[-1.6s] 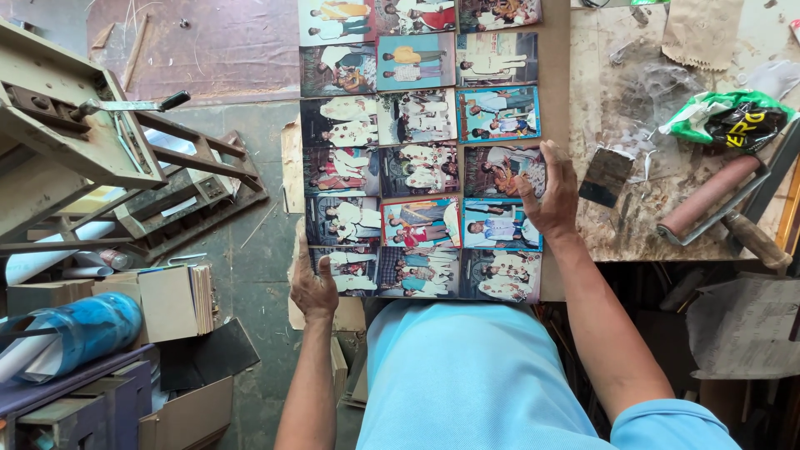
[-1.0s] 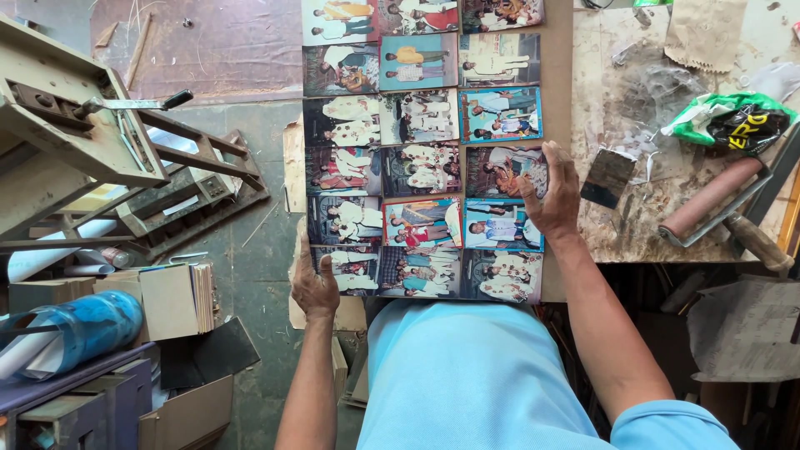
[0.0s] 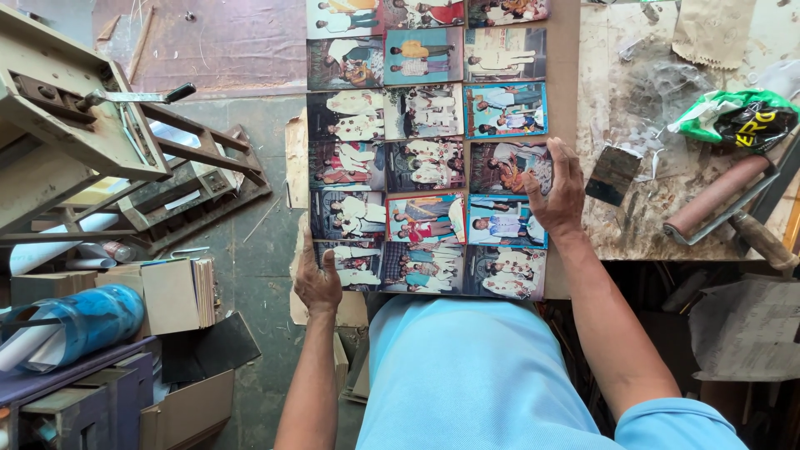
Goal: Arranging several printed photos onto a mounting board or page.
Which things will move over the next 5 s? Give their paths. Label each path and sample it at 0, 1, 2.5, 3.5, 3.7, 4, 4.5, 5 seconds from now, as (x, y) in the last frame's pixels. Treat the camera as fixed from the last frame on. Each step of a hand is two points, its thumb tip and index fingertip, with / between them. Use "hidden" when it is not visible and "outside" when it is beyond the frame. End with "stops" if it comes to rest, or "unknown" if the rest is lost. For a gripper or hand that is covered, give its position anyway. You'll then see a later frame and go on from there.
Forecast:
right hand: (523, 174)/(553, 142) (521, 172)/(551, 139) (520, 173)/(549, 140) (521, 173)/(551, 139) (522, 173)/(564, 134) (522, 174)/(569, 133) (521, 173)/(559, 136) (523, 173)/(562, 137)

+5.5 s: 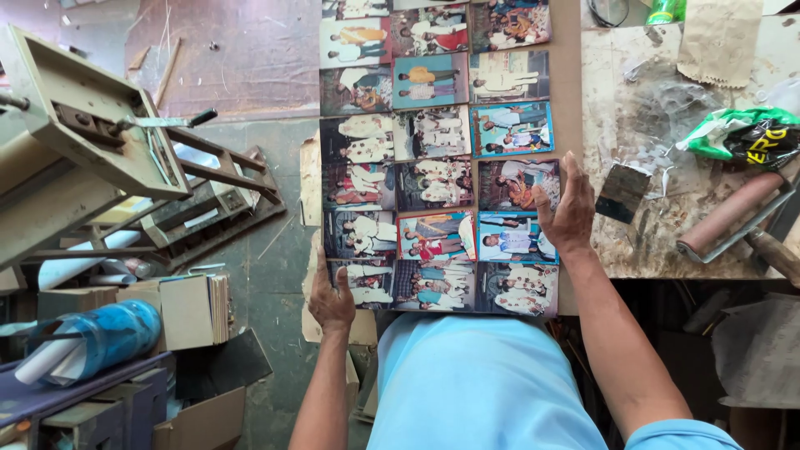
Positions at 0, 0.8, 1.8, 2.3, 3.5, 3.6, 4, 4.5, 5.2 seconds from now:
photo of a garlanded couple in white: (518, 289) (518, 289) (518, 289) (518, 289) (518, 289) (518, 289) (518, 289) (518, 290) (558, 312)
left hand: (345, 266)/(319, 247) (344, 265)/(318, 244) (342, 265)/(318, 245) (342, 264)/(317, 246) (336, 285)/(310, 243) (336, 285)/(310, 241) (336, 284)/(320, 241) (340, 278)/(328, 237) (424, 305)/(434, 265)
right hand: (535, 187)/(572, 155) (547, 181)/(575, 152) (541, 185)/(570, 157) (541, 186)/(568, 156) (414, 297)/(430, 243) (429, 293)/(454, 260) (508, 286)/(552, 281) (528, 306)/(560, 321) (594, 285)/(597, 280)

